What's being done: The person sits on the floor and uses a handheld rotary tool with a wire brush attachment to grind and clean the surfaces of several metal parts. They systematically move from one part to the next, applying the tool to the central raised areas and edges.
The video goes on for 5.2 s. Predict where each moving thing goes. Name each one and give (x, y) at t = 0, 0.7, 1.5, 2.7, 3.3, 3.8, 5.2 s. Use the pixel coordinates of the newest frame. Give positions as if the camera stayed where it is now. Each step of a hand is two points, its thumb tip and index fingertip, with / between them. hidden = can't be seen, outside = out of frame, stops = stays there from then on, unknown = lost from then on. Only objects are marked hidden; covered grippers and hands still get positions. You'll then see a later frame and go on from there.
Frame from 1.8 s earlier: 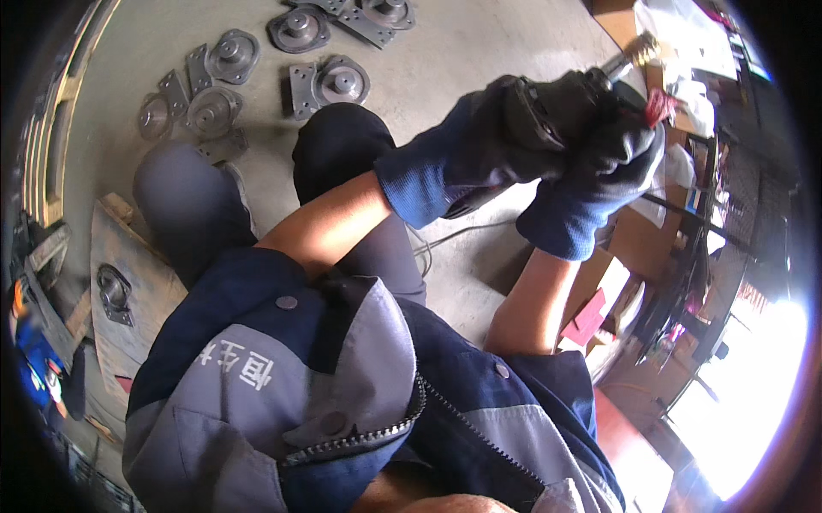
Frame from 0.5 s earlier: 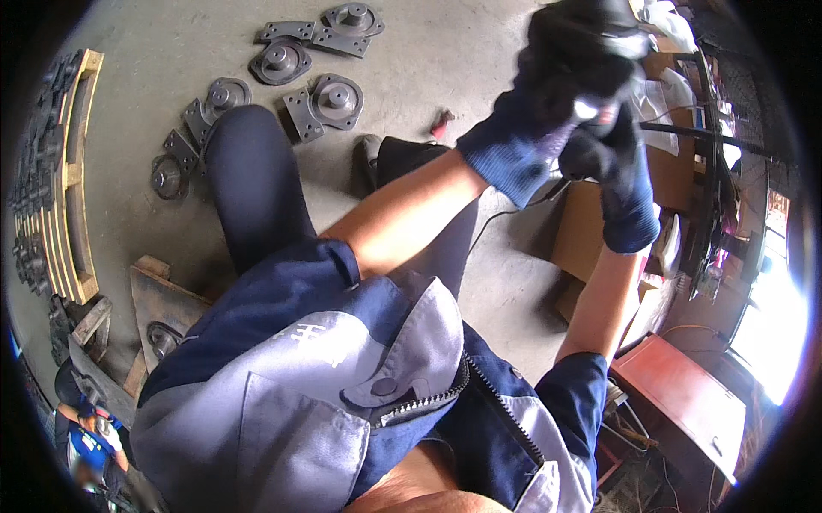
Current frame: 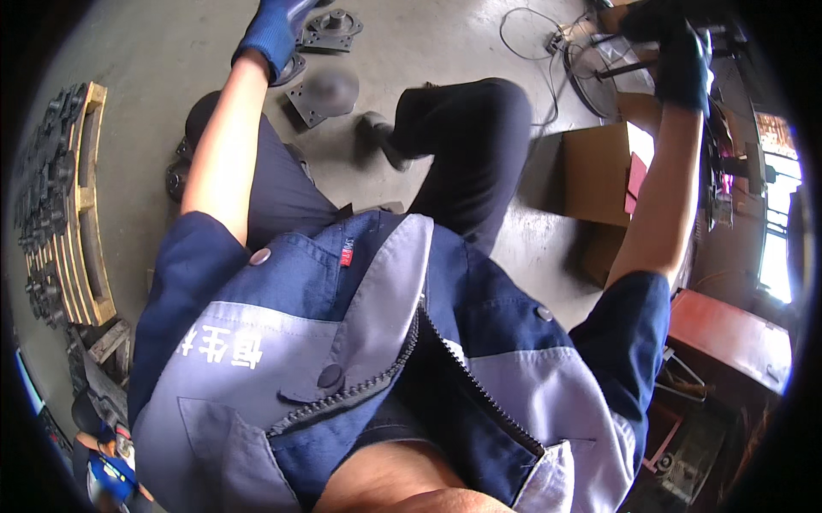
gray corded rotary tool with wire brush: (417, 0) (336, 35) (377, 94) (415, 128) (410, 131) (404, 124) (408, 134)
metal flange part with drilled plate: (322, 96) (322, 96) (322, 96) (322, 96) (355, 93) (370, 75) (370, 75)
left hand: (321, 1)/(324, 3) (345, 36)/(345, 33) (363, 61)/(388, 73) (327, 122)/(293, 132) (338, 107)/(317, 87) (359, 102)/(356, 96) (400, 105)/(407, 116)
right hand: (667, 15)/(647, 11) outside (417, 90)/(381, 114) (427, 128)/(407, 144) (420, 135)/(409, 147) (412, 123)/(398, 135) (421, 136)/(408, 141)

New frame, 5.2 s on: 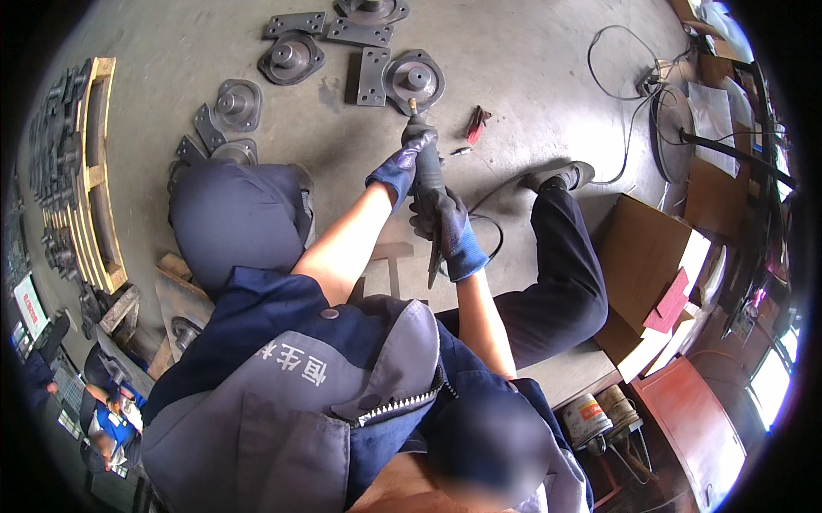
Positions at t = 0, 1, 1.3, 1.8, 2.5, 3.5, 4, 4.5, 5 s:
gray corded rotary tool with wire brush: (428, 177) (423, 155) (422, 154) (423, 154) (423, 155) (422, 157) (425, 156) (423, 157) (436, 154)
left hand: (428, 133)/(437, 144) (420, 118)/(433, 132) (421, 116)/(434, 133) (420, 116)/(435, 132) (419, 112)/(434, 128) (421, 117)/(433, 135) (424, 116)/(438, 135) (424, 121)/(435, 139) (437, 118)/(446, 134)
right hand: (437, 195)/(425, 188) (431, 169)/(420, 161) (431, 166)/(419, 161) (433, 168)/(420, 163) (432, 163)/(420, 160) (434, 166)/(422, 165) (437, 170)/(422, 168) (435, 169)/(423, 167) (445, 168)/(430, 171)

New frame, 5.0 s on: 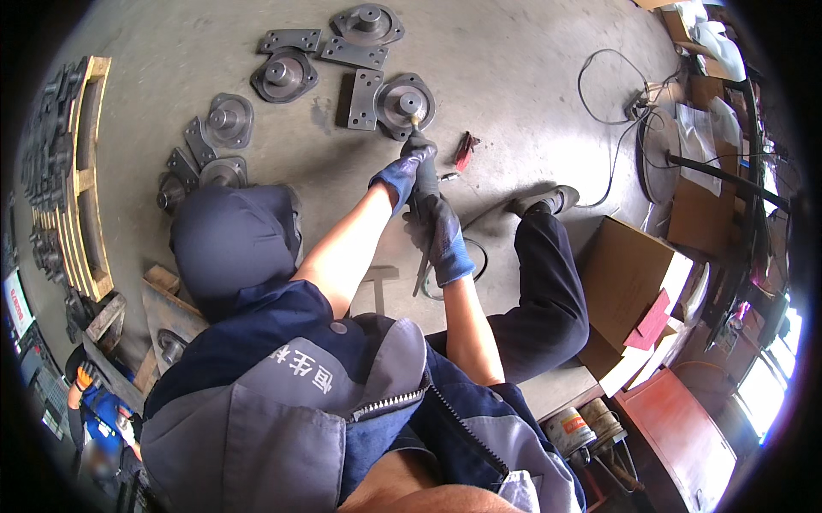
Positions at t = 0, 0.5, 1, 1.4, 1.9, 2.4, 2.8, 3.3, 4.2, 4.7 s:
gray corded rotary tool with wire brush: (425, 182) (433, 172) (424, 182) (427, 179) (419, 180) (419, 183) (424, 183) (430, 177) (416, 163) (406, 172)
left hand: (427, 146)/(436, 161) (435, 132)/(443, 149) (426, 150)/(431, 165) (433, 140)/(438, 158) (425, 146)/(429, 160) (421, 146)/(430, 163) (427, 142)/(434, 161) (423, 140)/(436, 156) (411, 121)/(418, 143) (406, 131)/(418, 147)
right hand: (433, 198)/(418, 199) (445, 186)/(423, 191) (435, 198)/(416, 201) (437, 190)/(415, 196) (428, 190)/(406, 197) (432, 194)/(410, 203) (436, 188)/(413, 199) (442, 178)/(423, 192) (429, 167)/(409, 180) (418, 180)/(395, 189)

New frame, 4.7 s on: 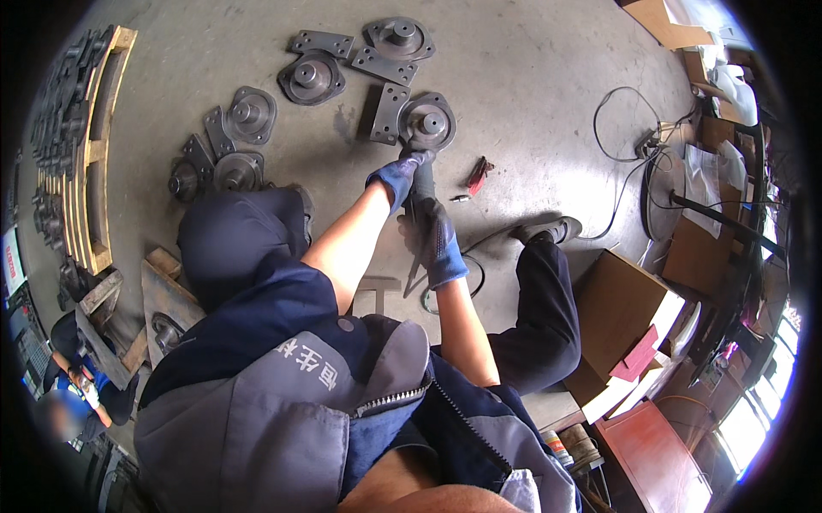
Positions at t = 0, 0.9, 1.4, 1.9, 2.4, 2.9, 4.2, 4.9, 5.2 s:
gray corded rotary tool with wire brush: (421, 190) (439, 193) (440, 200) (450, 199) (456, 186) (453, 188) (486, 191) (484, 204) (486, 200)
left hand: (426, 150)/(435, 166) (441, 157)/(442, 170) (442, 162)/(443, 178) (462, 168)/(457, 173) (468, 151)/(464, 158) (460, 153)/(460, 164) (496, 162)/(502, 173) (506, 169)/(504, 181) (506, 166)/(508, 175)
right hand: (432, 199)/(409, 205) (456, 205)/(435, 211) (454, 211)/(433, 219) (461, 215)/(438, 216) (472, 198)/(447, 201) (467, 203)/(441, 206) (497, 223)/(483, 207) (500, 235)/(471, 220) (501, 234)/(470, 218)

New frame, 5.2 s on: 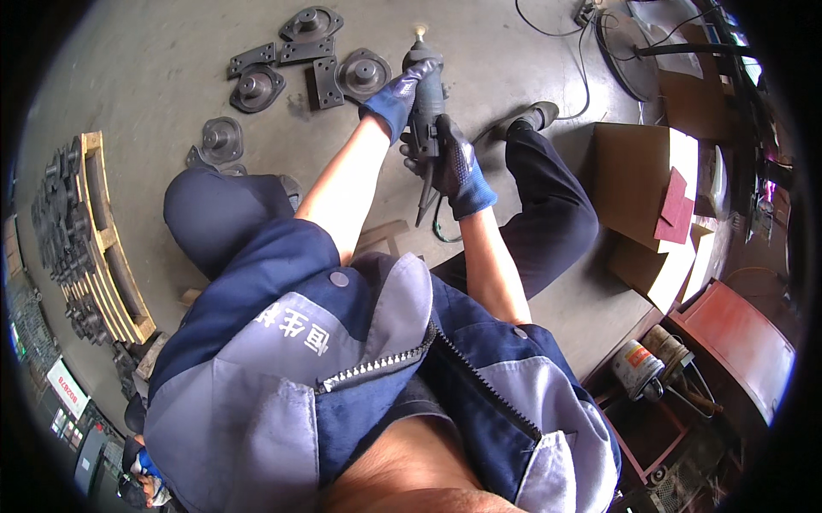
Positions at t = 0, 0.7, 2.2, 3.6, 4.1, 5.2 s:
gray corded rotary tool with wire brush: (426, 100) (419, 104) (400, 99) (423, 121) (410, 118) (397, 117)
left hand: (429, 65)/(441, 75) (418, 70)/(431, 83) (402, 65)/(418, 63) (427, 150)/(430, 96) (431, 148)/(443, 106) (270, 17)/(348, 10)
right hand: (449, 117)/(419, 120) (426, 128)/(412, 124) (403, 147)/(413, 121) (395, 139)/(418, 119) (391, 145)/(433, 112) (387, 154)/(423, 115)

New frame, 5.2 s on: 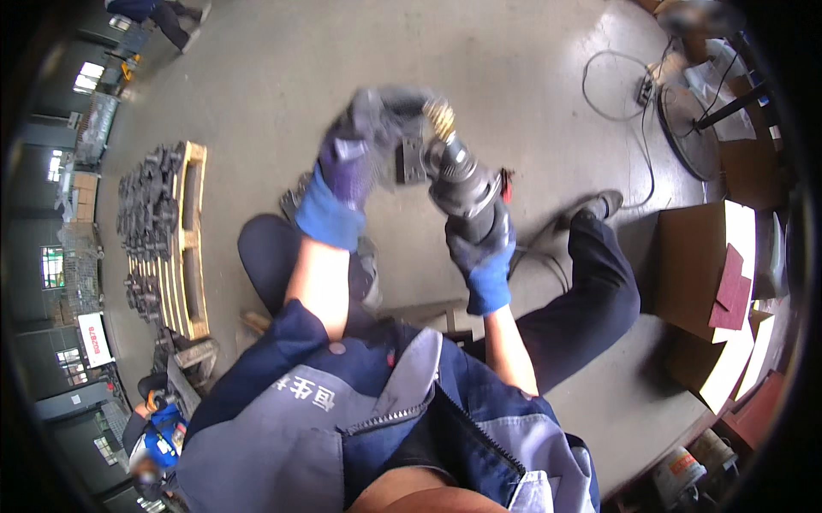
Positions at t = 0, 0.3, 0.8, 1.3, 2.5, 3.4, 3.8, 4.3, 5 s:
gray corded rotary tool with wire brush: (465, 192) (537, 201) (539, 216) (523, 218) (465, 238) (457, 237) stops
metal flange part with drilled plate: (419, 159) (419, 159) (444, 158) (439, 174) (439, 166) stops
left hand: (360, 95)/(421, 96) (411, 127)/(402, 122) (467, 169)/(456, 154) (439, 193)/(448, 184) (473, 210)/(478, 224) (464, 215)/(468, 223) (465, 210)/(470, 219) stops
right hand: (454, 223)/(487, 193) (502, 222)/(526, 213) (508, 231)/(526, 228) (496, 236)/(513, 233) (466, 255)/(472, 251) (449, 245)/(449, 252) (452, 245)/(452, 251) (453, 240)/(452, 249) (456, 234)/(455, 247)

